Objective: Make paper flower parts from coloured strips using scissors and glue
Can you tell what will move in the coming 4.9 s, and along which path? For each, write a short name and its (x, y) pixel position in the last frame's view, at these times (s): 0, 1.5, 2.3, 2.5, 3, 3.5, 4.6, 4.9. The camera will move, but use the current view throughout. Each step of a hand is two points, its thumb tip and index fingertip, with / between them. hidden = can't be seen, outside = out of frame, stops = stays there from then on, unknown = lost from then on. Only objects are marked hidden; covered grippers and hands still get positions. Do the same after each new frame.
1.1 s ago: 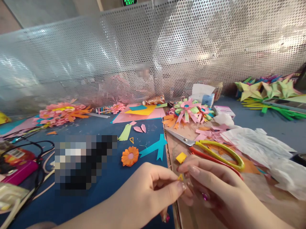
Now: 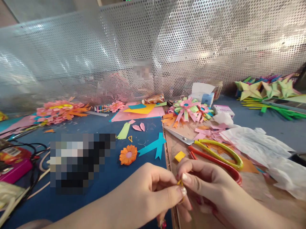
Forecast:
yellow paper strip folded into a triangle: (181, 183) (173, 167) (175, 182) stops
left hand: (184, 192)/(194, 215) (183, 182)/(193, 201) (177, 192)/(187, 210) (178, 193)/(188, 210) (179, 198)/(190, 217) (179, 197)/(190, 216) (179, 192)/(189, 210) (179, 193)/(188, 211)
right hand: (178, 173)/(180, 184) (195, 194)/(178, 188) (179, 174)/(175, 179) (178, 173)/(174, 178) (178, 175)/(174, 179) (178, 176)/(175, 183) (179, 174)/(179, 183) (179, 173)/(180, 183)

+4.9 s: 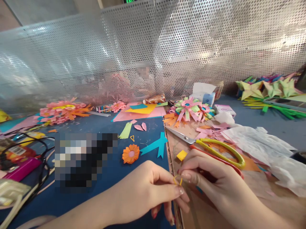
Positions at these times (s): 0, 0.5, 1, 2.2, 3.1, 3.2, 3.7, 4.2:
left hand: (182, 190)/(191, 208) (176, 195)/(176, 216) (173, 193)/(174, 215) (173, 193)/(172, 215) (170, 195)/(172, 216) (170, 195)/(172, 216) (170, 194)/(173, 215) (169, 195)/(173, 218)
right hand: (182, 170)/(182, 180) (176, 186)/(176, 185) (177, 186)/(173, 185) (180, 184)/(168, 183) (180, 185)/(172, 179) (180, 185)/(172, 180) (180, 185)/(173, 186) (179, 185)/(174, 185)

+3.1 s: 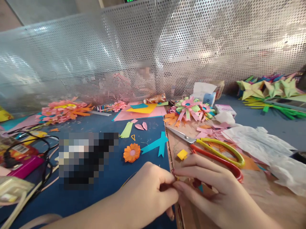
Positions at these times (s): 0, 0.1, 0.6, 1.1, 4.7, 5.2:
yellow paper strip folded into a triangle: (177, 179) (177, 178) (177, 178) (177, 179) (180, 184) (180, 185)
left hand: (171, 192)/(172, 213) (171, 192)/(172, 213) (170, 192)/(173, 212) (169, 193)/(173, 215) (185, 193)/(190, 204) (183, 196)/(189, 208)
right hand: (180, 183)/(172, 177) (180, 183)/(173, 178) (180, 183)/(174, 184) (180, 183)/(174, 182) unknown

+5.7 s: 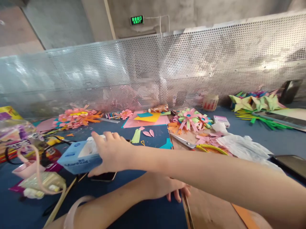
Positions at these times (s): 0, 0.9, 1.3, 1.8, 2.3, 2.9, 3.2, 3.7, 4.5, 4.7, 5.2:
blue and white tissue pack: (85, 156) (197, 106) (201, 107) stops
left hand: (185, 182)/(190, 194) (189, 183)/(192, 195) (186, 178)/(192, 189) (181, 182)/(186, 193) (181, 181)/(185, 194) (181, 181)/(188, 193) (184, 178)/(188, 192) (185, 178)/(189, 190) (185, 175)/(192, 184) stops
right hand: (88, 176)/(91, 137) (191, 102)/(189, 98) (182, 131)/(177, 131) (183, 174)/(180, 173) (182, 173)/(181, 174) (182, 172)/(179, 175) (182, 174)/(179, 170) (180, 168)/(180, 172) (182, 160)/(184, 169) stops

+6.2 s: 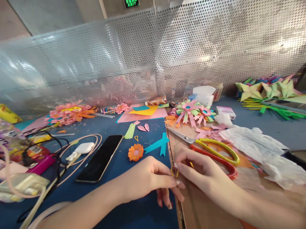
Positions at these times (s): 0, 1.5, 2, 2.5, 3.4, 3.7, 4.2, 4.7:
yellow paper strip folded into a triangle: (175, 172) (162, 136) (142, 137) stops
thin yellow paper strip: hidden (119, 180) (119, 180) (119, 180) (155, 168) (165, 165) (169, 167) (163, 154)
left hand: (178, 184)/(185, 193) (186, 217)/(186, 201) unknown
right hand: (175, 163)/(179, 173) (159, 135)/(161, 141) (132, 157)/(132, 157) unknown

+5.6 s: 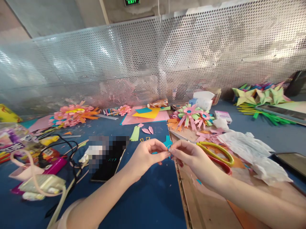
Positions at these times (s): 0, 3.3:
left hand: (170, 154)/(167, 153) (89, 121)/(86, 124)
right hand: (171, 149)/(173, 154) (106, 125)/(110, 124)

